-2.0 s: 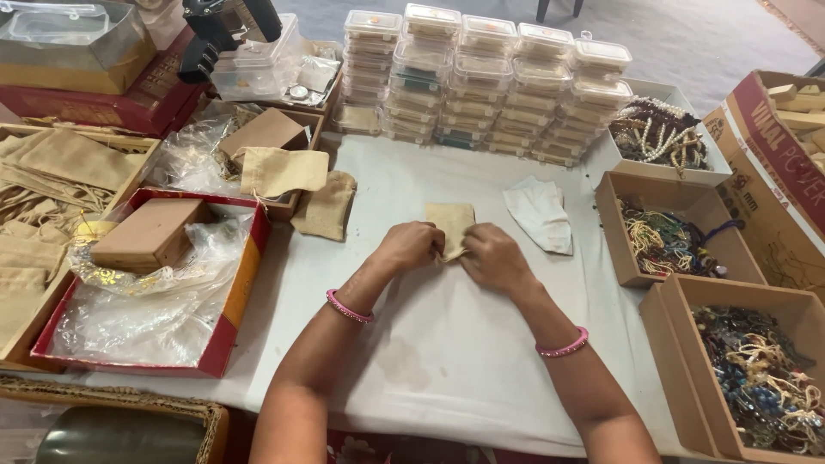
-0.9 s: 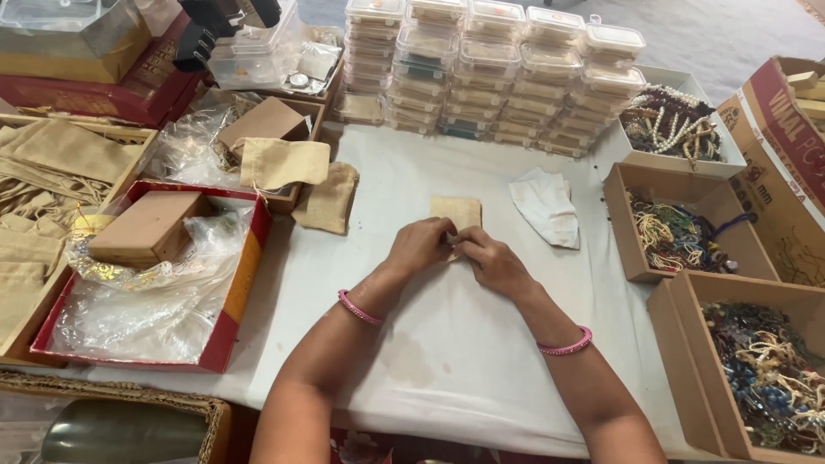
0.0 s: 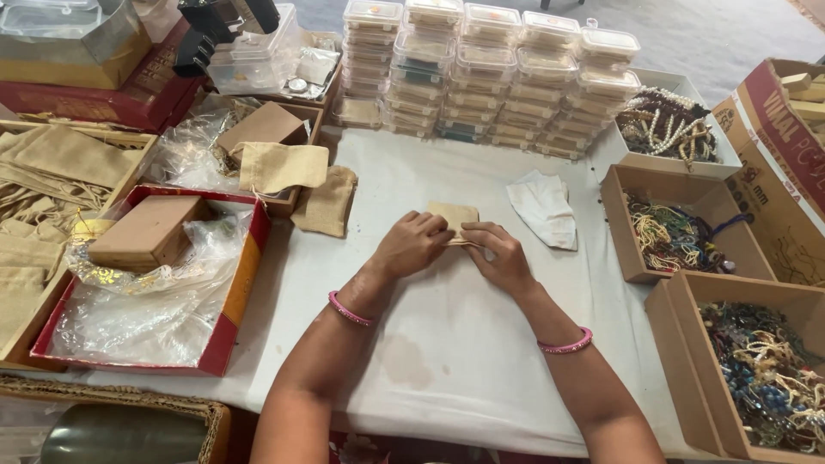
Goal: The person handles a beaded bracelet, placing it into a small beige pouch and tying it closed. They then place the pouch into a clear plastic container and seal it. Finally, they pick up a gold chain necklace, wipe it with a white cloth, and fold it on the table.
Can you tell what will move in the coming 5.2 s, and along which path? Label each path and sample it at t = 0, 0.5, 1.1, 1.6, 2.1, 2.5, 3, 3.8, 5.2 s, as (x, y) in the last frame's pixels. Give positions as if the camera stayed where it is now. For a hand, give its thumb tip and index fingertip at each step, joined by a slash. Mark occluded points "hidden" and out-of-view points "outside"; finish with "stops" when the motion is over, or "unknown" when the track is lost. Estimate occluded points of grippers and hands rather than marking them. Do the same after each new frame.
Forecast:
small beige pouch: (455, 222) (459, 250) (459, 251) (451, 252) (458, 250) (455, 258) (449, 246) (463, 230) (448, 231)
left hand: (449, 245)/(449, 236) (452, 243)/(447, 243) (448, 241)/(444, 234) (448, 238)/(445, 228) (457, 240)/(447, 234) (460, 249)/(450, 245) (452, 232)/(438, 214) (452, 216)/(445, 214) (432, 225)/(438, 214)
right hand: (468, 246)/(464, 235) (477, 253)/(465, 241) (472, 249)/(477, 238) (466, 248)/(470, 244) (469, 240)/(476, 237) (466, 239)/(472, 237) (463, 231)/(467, 220) (465, 230)/(478, 210) (441, 262)/(440, 234)

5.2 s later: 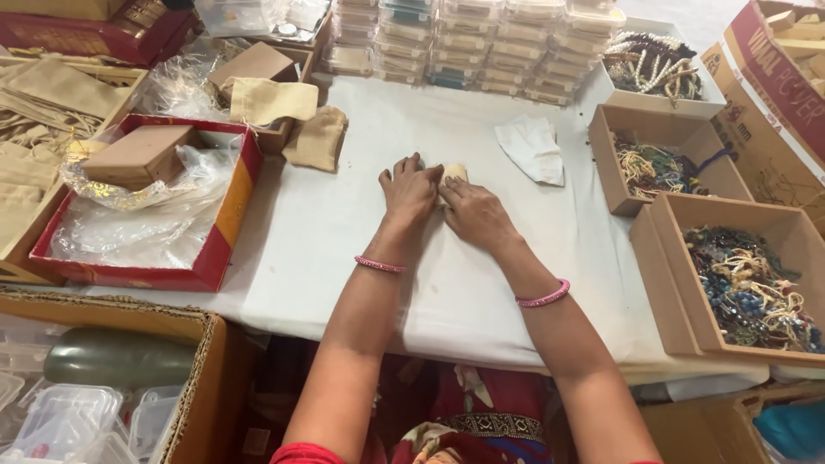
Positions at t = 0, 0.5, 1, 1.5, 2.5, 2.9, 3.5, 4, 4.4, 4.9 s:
small beige pouch: (451, 178) (467, 179) (514, 197) (581, 206) stops
white cloth: (531, 148) (531, 148) (531, 148) (531, 148) (467, 186) (463, 171) (464, 159) (481, 164) (480, 166) (498, 142)
clear plastic container with red dot: hidden hidden hidden hidden hidden hidden outside (9, 346) (417, 183) (456, 154)
left hand: (436, 177)/(441, 168) (457, 176)/(460, 171) (488, 191)/(493, 169) (480, 196)/(481, 187) (460, 177)/(463, 160) (459, 166)/(454, 148) (75, 370)/(34, 326) outside (377, 161)/(367, 132) (465, 164)/(458, 117)
right hand: (444, 209)/(443, 182) (477, 182)/(476, 148) (530, 179)/(520, 180) (523, 176)/(526, 168) (462, 190)/(469, 166) (458, 180)/(468, 165) (468, 157)/(472, 142) (481, 163)/(490, 154) (485, 168)/(494, 155) (491, 151)/(511, 123)

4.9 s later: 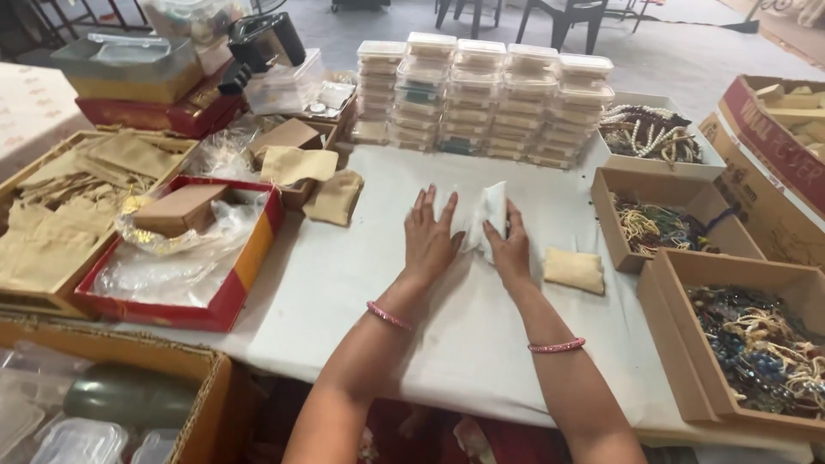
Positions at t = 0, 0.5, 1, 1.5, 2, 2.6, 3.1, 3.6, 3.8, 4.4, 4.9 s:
white cloth: (489, 215) (459, 200) (464, 203) (475, 216) (475, 221) (508, 214) (470, 235) (471, 231) (472, 231) (476, 228) (472, 235)
clear plastic container with red dot: (454, 226) (454, 195) (456, 193) (478, 207) (478, 209) (483, 218) (461, 203) (464, 200) (467, 201) (476, 209) (476, 212)
left hand: (462, 234)/(454, 193) (450, 208)/(465, 194) (453, 213)/(461, 190) (470, 238)/(474, 207) (468, 243)/(472, 206) (469, 244)/(473, 212) (455, 226)/(458, 200) (448, 215)/(463, 202) (447, 212)/(467, 203) (447, 221)/(481, 211) (448, 221)/(478, 212)
right hand: (487, 222)/(505, 198) (460, 244)/(458, 216) (464, 241)/(466, 207) (486, 236)/(474, 216) (486, 241)/(470, 220) (510, 230)/(504, 205) (478, 252)/(468, 226) (480, 245)/(464, 224) (479, 245)/(461, 225) (468, 238)/(458, 222) (473, 247)/(460, 224)

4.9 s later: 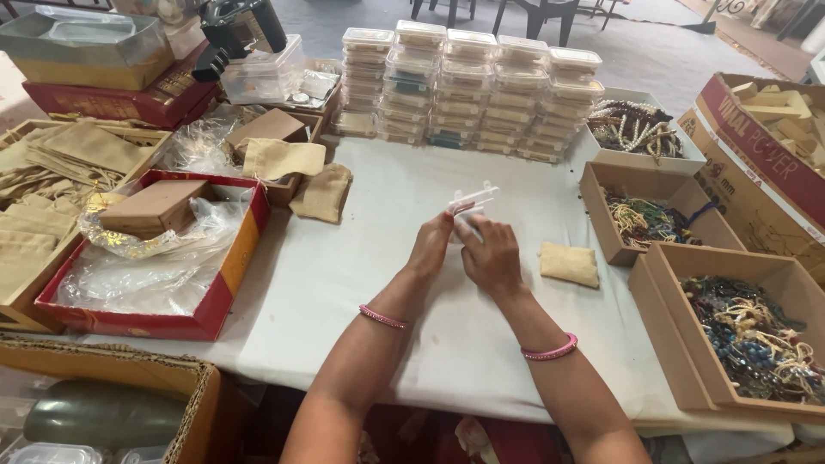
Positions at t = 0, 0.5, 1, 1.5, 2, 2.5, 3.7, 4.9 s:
white cloth: (467, 227) (468, 226) (475, 232) (502, 231) (469, 220) (505, 213) (445, 231) (507, 213)
clear plastic container with red dot: (472, 204) (473, 208) (461, 198) (471, 213) (464, 191) (472, 199) (415, 194) (491, 183)
left hand: (446, 213)/(472, 204) (463, 242)/(468, 211) (459, 211)/(464, 202) (475, 241)/(471, 210) (453, 206)/(468, 192) (456, 207)/(470, 202) (426, 201)/(431, 191) (477, 225)/(434, 177)
right hand: (468, 239)/(457, 216) (481, 236)/(467, 213) (483, 238)/(475, 211) (509, 213)/(515, 197) (466, 240)/(455, 226) (507, 221)/(497, 209) (444, 253)/(443, 215) (490, 215)/(503, 199)

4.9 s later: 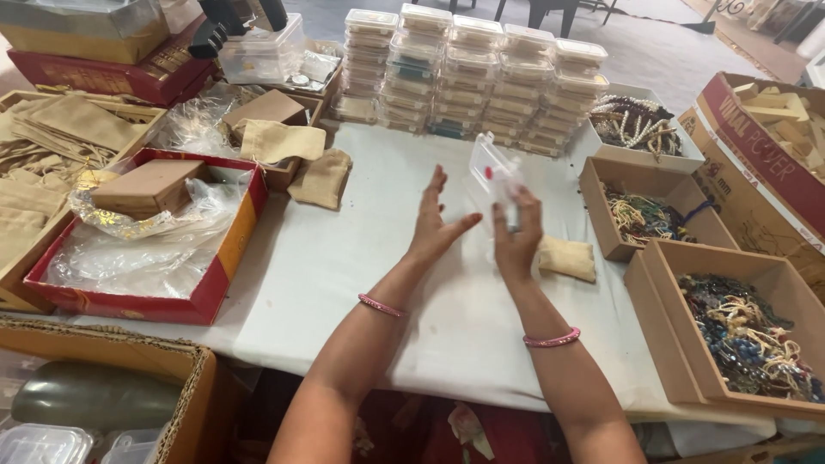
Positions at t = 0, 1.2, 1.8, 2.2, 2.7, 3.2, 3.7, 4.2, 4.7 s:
white cloth: (509, 206) (483, 202) (479, 240) (468, 245) (464, 228) (479, 248) (466, 266) (517, 218) (517, 218)
clear plastic container with red dot: (495, 175) (472, 197) (465, 191) (459, 189) (466, 187) (496, 196) (461, 181) (469, 195) (457, 226)
left hand: (479, 216)/(437, 166) (453, 196)/(473, 178) (410, 180)/(438, 168) (428, 185)/(457, 185) (436, 187)/(459, 173) (471, 211)/(482, 192) (441, 194)/(459, 191) (438, 198)/(433, 183) (426, 213)/(412, 190)
right hand: (493, 207)/(506, 192) (481, 215)/(479, 187) (473, 232)/(461, 218) (463, 233)/(453, 218) (473, 228)/(460, 215) (474, 222)/(471, 214) (454, 236)/(450, 221) (547, 219)/(544, 200) (547, 254)/(560, 252)

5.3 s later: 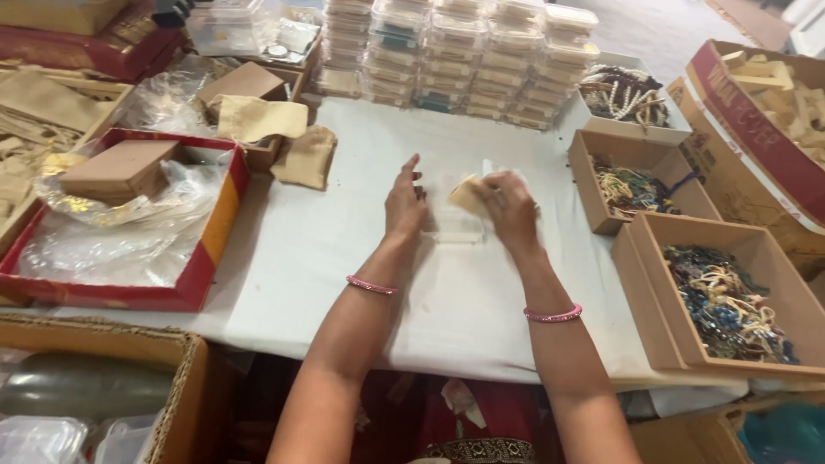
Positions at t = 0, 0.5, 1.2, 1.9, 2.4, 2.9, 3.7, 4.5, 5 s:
small beige pouch: (473, 196) (438, 205) (474, 174) (445, 209) (461, 217) (460, 216) (463, 220) (461, 205) (464, 206)
clear plastic container with red dot: (450, 217) (450, 217) (450, 217) (450, 217) (450, 217) (463, 200) (474, 219) (472, 205) (477, 205)
left hand: (417, 194)/(416, 155) (440, 175)/(432, 184) (454, 205)/(457, 194) (420, 191)/(427, 184) (440, 221)/(443, 209) (432, 204)/(429, 187) (456, 241)/(453, 213) (450, 229)/(445, 174) (443, 223)/(440, 195)
right hand: (479, 183)/(491, 181) (453, 192)/(458, 185) (478, 177)/(471, 182) (460, 211)/(455, 205) (464, 207)/(457, 210) (474, 188)/(475, 188) (479, 205)/(476, 191) (457, 226)/(458, 193) (454, 224)/(456, 197)

